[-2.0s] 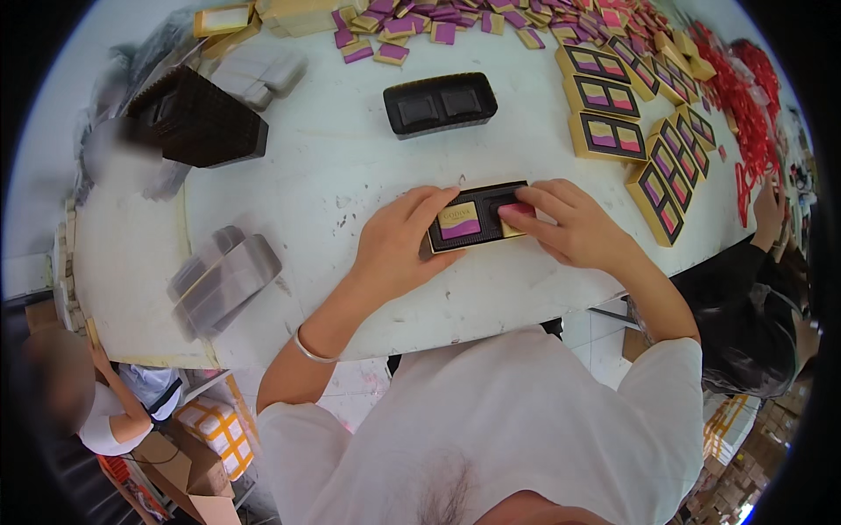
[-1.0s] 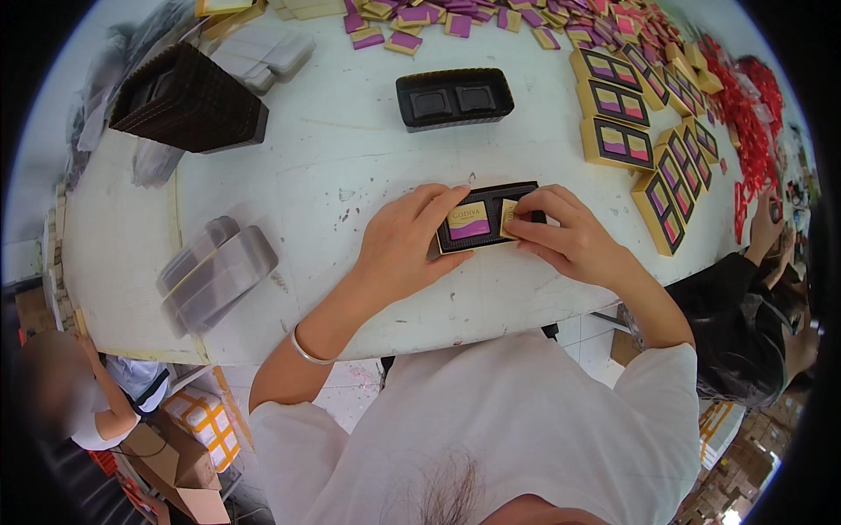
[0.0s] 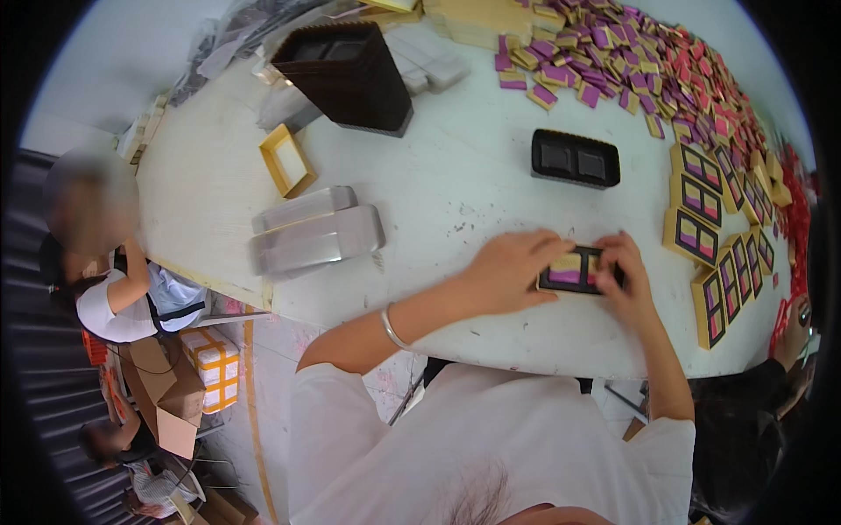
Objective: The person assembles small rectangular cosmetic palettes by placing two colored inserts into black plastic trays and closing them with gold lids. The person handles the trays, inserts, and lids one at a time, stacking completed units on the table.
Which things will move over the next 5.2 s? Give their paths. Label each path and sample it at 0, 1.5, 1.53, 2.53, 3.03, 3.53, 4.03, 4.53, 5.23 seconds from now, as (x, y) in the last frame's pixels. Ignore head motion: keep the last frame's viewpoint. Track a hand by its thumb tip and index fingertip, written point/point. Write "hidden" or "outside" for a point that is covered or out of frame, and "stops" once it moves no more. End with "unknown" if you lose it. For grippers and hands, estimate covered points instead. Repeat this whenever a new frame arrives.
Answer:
gold box with black tray and purple insert: (581, 269) hidden hidden (656, 257) stops
pink and gold insert: (601, 270) hidden hidden hidden (671, 276) stops
gold box base: hidden (291, 73) (285, 76) (248, 213) (258, 153) (510, 326) (544, 310) stops
gold box base: hidden outside outside outside (522, 254) (534, 217) (534, 217) (540, 212) (547, 219)
gold box base: hidden outside outside outside (516, 209) (520, 166) stops
black plastic tray: (576, 157) (576, 157) (576, 157) (576, 157) (576, 157) (576, 157) (576, 157) (577, 137) (580, 272)
left hand: (548, 298)/(570, 245) (275, 70)/(279, 74) (269, 72)/(273, 75) (264, 163)/(266, 149) (263, 107)/(264, 107) (484, 358)/(491, 350) (527, 325)/(527, 296) (519, 241)/(520, 231) (534, 258)/(561, 189)
right hand: (589, 287)/(601, 267) (400, 24)/(406, 14) (400, 24)/(408, 15) outside (540, 281)/(547, 252) (603, 220)/(608, 189) (589, 243)/(599, 229) (600, 165)/(613, 163) (608, 206)/(596, 219)

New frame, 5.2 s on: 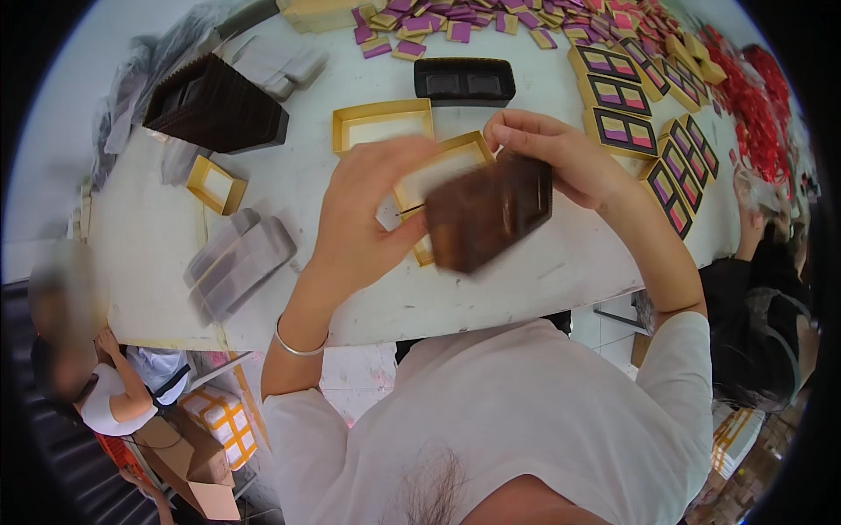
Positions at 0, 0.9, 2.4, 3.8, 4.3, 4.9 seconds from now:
gold box base: (427, 247) (426, 246) (479, 257) stops
gold box base: (444, 171) (444, 171) (444, 171) (463, 198) (461, 184) (453, 192)
gold box base: (382, 127) (382, 127) (382, 127) (382, 127) (382, 127) (401, 129)
black plastic tray: (488, 210) (475, 217) (478, 255) stops
black plastic tray: (464, 80) (464, 80) (495, 48) (462, 190) (460, 179) (452, 189)
black plastic tray: hidden hidden (476, 79) (476, 79) (476, 79) (493, 77)
left hand: (433, 213)/(426, 132) (453, 270)/(426, 200) (439, 218)/(425, 161) (433, 223)/(449, 169) (437, 226)/(438, 175) (385, 169)/(368, 114)
right hand: (495, 130)/(491, 150) (513, 243)/(488, 206) (538, 72)/(538, 67) (519, 209)/(497, 187) (500, 169)/(509, 164) (515, 82)/(519, 76)

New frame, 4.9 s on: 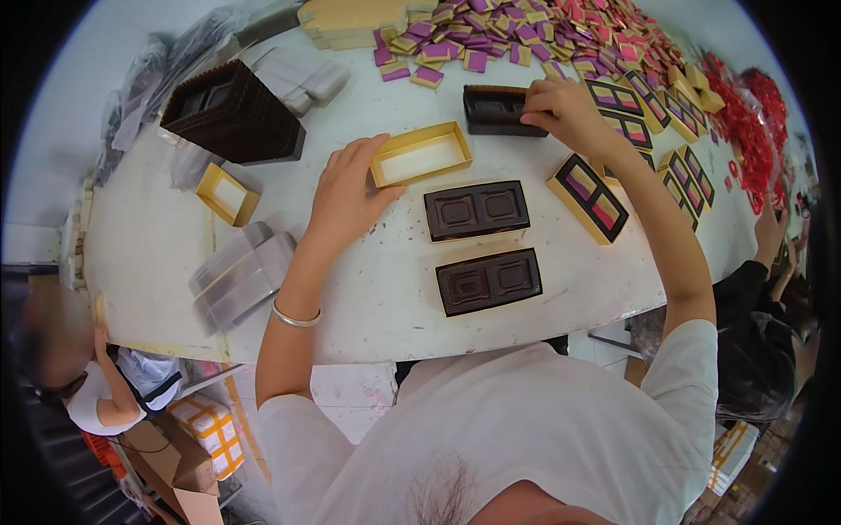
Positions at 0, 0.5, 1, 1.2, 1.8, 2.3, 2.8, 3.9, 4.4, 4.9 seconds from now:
gold box base: (476, 213) (476, 213) (476, 213) (476, 213) (476, 213) (476, 213) (476, 213) (476, 213) (473, 233) (479, 235)
gold box base: (419, 155) (429, 168) (430, 175) (429, 173) (434, 164) (441, 168) (441, 173) (444, 166) stops
black plastic tray: (476, 209) (476, 209) (476, 209) (476, 209) (476, 209) (476, 209) (476, 209) (476, 209) (473, 231) (479, 232)
black plastic tray: (506, 108) (457, 161) (433, 170) (431, 170) (434, 162) (442, 166) (442, 171) (445, 164) stops
purple and gold insert: hidden hidden hidden hidden (476, 60) (477, 92) (422, 169) stops
purple and gold insert: hidden hidden hidden hidden hidden hidden hidden (459, 145) (451, 241) (459, 220)
left hand: (398, 192)/(385, 137) (411, 203)/(404, 133) (412, 203)/(412, 141) (409, 206)/(410, 147) (415, 208)/(405, 145) (425, 208)/(405, 142) (432, 213)/(411, 141) (430, 210)/(404, 155) (451, 270)/(448, 213) (468, 291)/(449, 217)
right hand: (526, 114)/(530, 108) (450, 129)/(463, 133) (495, 164)/(464, 151) (485, 182)/(459, 161) (474, 62)/(481, 54) (477, 77)/(468, 71) (429, 163)/(433, 151) (472, 135)/(457, 115) (463, 236)/(454, 228) (460, 158)/(460, 146)

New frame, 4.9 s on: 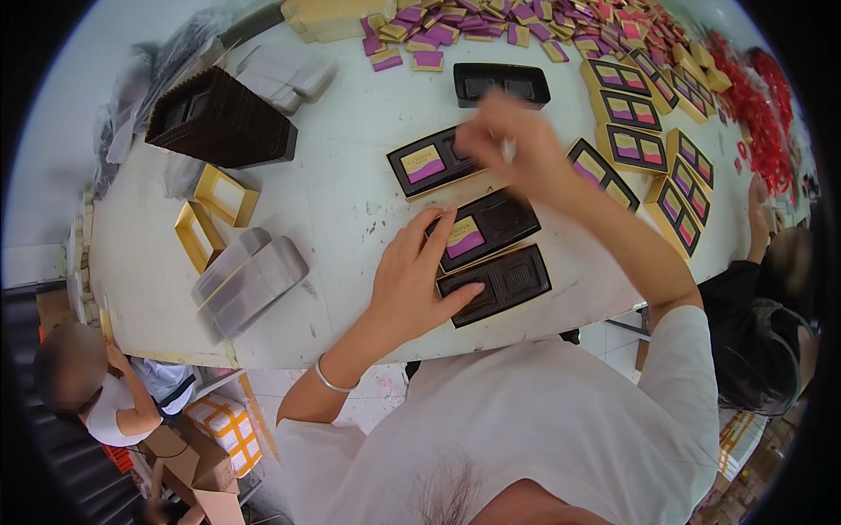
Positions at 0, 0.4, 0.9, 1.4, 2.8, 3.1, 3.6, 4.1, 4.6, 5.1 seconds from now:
gold box base: (484, 230) (485, 210) stops
black plastic tray: (484, 227) (485, 208) stops
purple and gold insert: (427, 60) (413, 45) (482, 276) stops
pink and gold insert: hidden hidden hidden hidden (597, 18) outside (482, 153) (469, 151) stops
pink and gold insert: hidden hidden hidden hidden hidden hidden hidden hidden (527, 182) (514, 209)
left hand: (475, 286)/(451, 210) (478, 267)/(450, 190) (491, 304)/(487, 239) (471, 309)/(468, 274) (466, 315)/(461, 283) (464, 304)/(462, 277) (467, 176)/(458, 132) (459, 164)/(462, 134) (463, 175)/(464, 149) (499, 222)/(499, 156)
right hand: (461, 148)/(460, 135) (423, 53)/(431, 47) (497, 274)/(497, 263) (505, 266)/(500, 254) (594, 15)/(599, 11) outside (484, 151)/(492, 139) (484, 133)/(500, 122) (529, 167)/(524, 154) (517, 217)/(476, 167)

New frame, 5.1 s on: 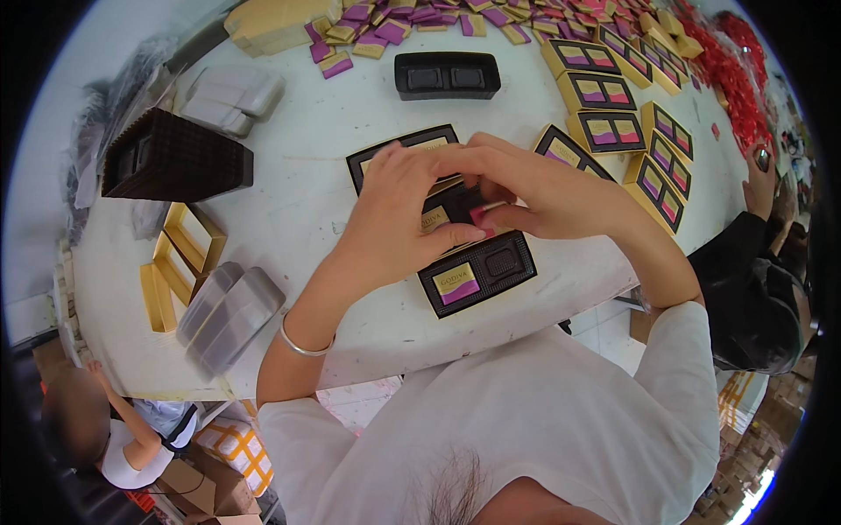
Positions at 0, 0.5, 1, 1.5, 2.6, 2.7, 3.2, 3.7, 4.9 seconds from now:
gold box with black tray and purple insert: (573, 157) (573, 157) (573, 157) (573, 157) (573, 157) (573, 157) (573, 157) (573, 157) (616, 158)
gold box base: (477, 274) (477, 274) (477, 274) (477, 274) (477, 274) (477, 274) (477, 274) (469, 286) (576, 249)
gold box base: (456, 217) (456, 215) (456, 215) (456, 215) (456, 215) (456, 215) (456, 215) (456, 215) (546, 191)
gold box base: (402, 159) (402, 159) (402, 159) (402, 159) (402, 159) (402, 159) (402, 159) (402, 159) (525, 139)
black plastic tray: (477, 273) (477, 273) (477, 273) (477, 273) (477, 273) (477, 273) (477, 273) (469, 286) (574, 248)
black plastic tray: (456, 214) (456, 213) (456, 213) (456, 213) (456, 213) (456, 213) (456, 213) (456, 213) (547, 190)
black plastic tray: (402, 156) (402, 156) (402, 156) (402, 156) (402, 156) (402, 156) (402, 156) (402, 156) (527, 138)
purple and gold insert: (386, 168) (386, 168) (386, 168) (386, 168) (386, 168) (386, 168) (386, 168) (386, 168) (514, 143)
purple and gold insert: (435, 220) (435, 220) (435, 220) (435, 220) (435, 220) (435, 220) (435, 220) (435, 220) (531, 200)
purple and gold insert: (455, 282) (455, 282) (455, 282) (455, 282) (455, 282) (455, 282) (455, 282) (455, 282) (551, 256)
pink and gold insert: (431, 144) (431, 144) (431, 144) (431, 144) (431, 144) (431, 144) (431, 144) (431, 144) (549, 136)
pink and gold insert: (484, 217) (455, 204) (473, 210) (478, 203) (478, 203) (478, 203) (478, 203) (478, 203) (568, 185)
pink and gold insert: hidden hidden hidden (596, 8) (582, 92) (549, 197) (501, 267) (496, 282) (596, 240)
left hand: (471, 227)/(463, 158) (436, 232)/(429, 172) (438, 246)/(444, 185) (434, 244)/(463, 212) (456, 246)/(456, 186) (478, 247)/(475, 174) (465, 298)/(454, 215) (445, 262)/(423, 172) (536, 222)/(528, 148)
right hand: (489, 219)/(439, 174) (454, 229)/(461, 196) (476, 217)/(478, 209) (578, 15)/(578, 9) (566, 100)/(546, 69) (538, 190)/(521, 170) (498, 259)/(500, 241) (490, 274)/(491, 255) (558, 229)/(568, 161)

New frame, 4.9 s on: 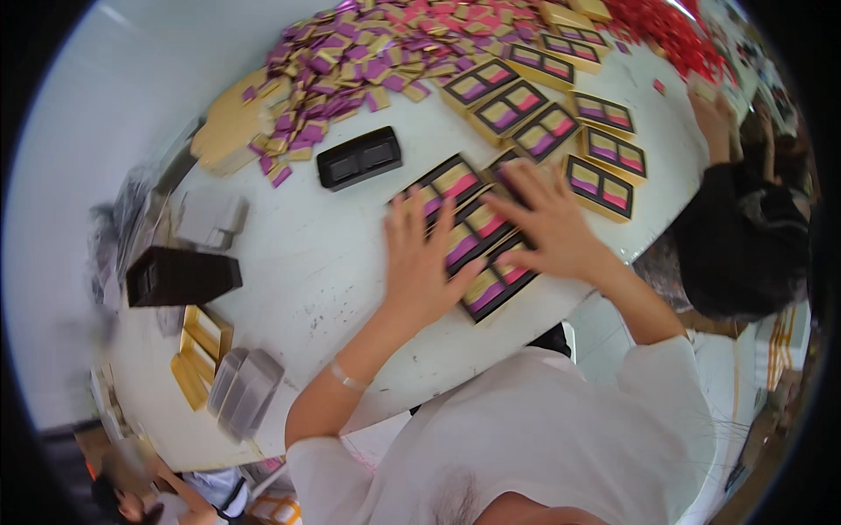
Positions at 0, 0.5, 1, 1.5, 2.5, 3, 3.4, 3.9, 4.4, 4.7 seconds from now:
gold box with black tray and purple insert: (515, 177) (519, 92) stops
gold box base: (499, 278) (533, 195) (526, 203) stops
gold box base: (470, 231) (517, 151) stops
gold box base: (438, 192) (469, 128) stops
black plastic tray: (499, 277) (541, 191) stops
black plastic tray: (470, 230) (521, 148) stops
black plastic tray: (438, 190) (469, 126) stops
purple and gold insert: (422, 202) (453, 135) stops
purple and gold insert: (457, 244) (508, 156) stops
purple and gold insert: (482, 290) hidden hidden hidden (520, 204) (520, 204) (520, 204) (520, 204) hidden hidden
pink and gold insert: (455, 181) (481, 120) stops
pink and gold insert: (486, 219) (534, 141) stops
pink and gold insert: (511, 265) hidden hidden hidden (555, 183) (555, 183) (555, 183) (555, 183) (555, 183) hidden
gold box base: (210, 331) (210, 331) (210, 331) (179, 337) (314, 271) stops
gold box base: (196, 354) (196, 354) (197, 356) (164, 353) hidden hidden (418, 309) (411, 308) stops
black plastic tray: (359, 157) (359, 157) (347, 211) (359, 199) (404, 292) (440, 294) (419, 305) (408, 304) stops
black plastic tray: hidden hidden hidden hidden (359, 197) (359, 197) (359, 197) (359, 197) (359, 197) (376, 187)
left hand: (476, 260)/(446, 198) (376, 198)/(364, 166) (207, 334)/(196, 348) (187, 364)/(182, 364) (390, 347)/(375, 337) (416, 337)/(383, 284) (406, 335)/(391, 281) (404, 341)/(395, 280) (373, 319)/(320, 263) (322, 309)/(285, 264)
right hand: (497, 260)/(489, 193) (529, 159)/(513, 114) (371, 207)/(377, 199) (400, 202)/(393, 198) (405, 262)/(417, 265) (424, 261)/(437, 262) (472, 310)/(445, 301) (463, 312)/(453, 301) (412, 223)/(400, 208) (420, 193)/(420, 182)

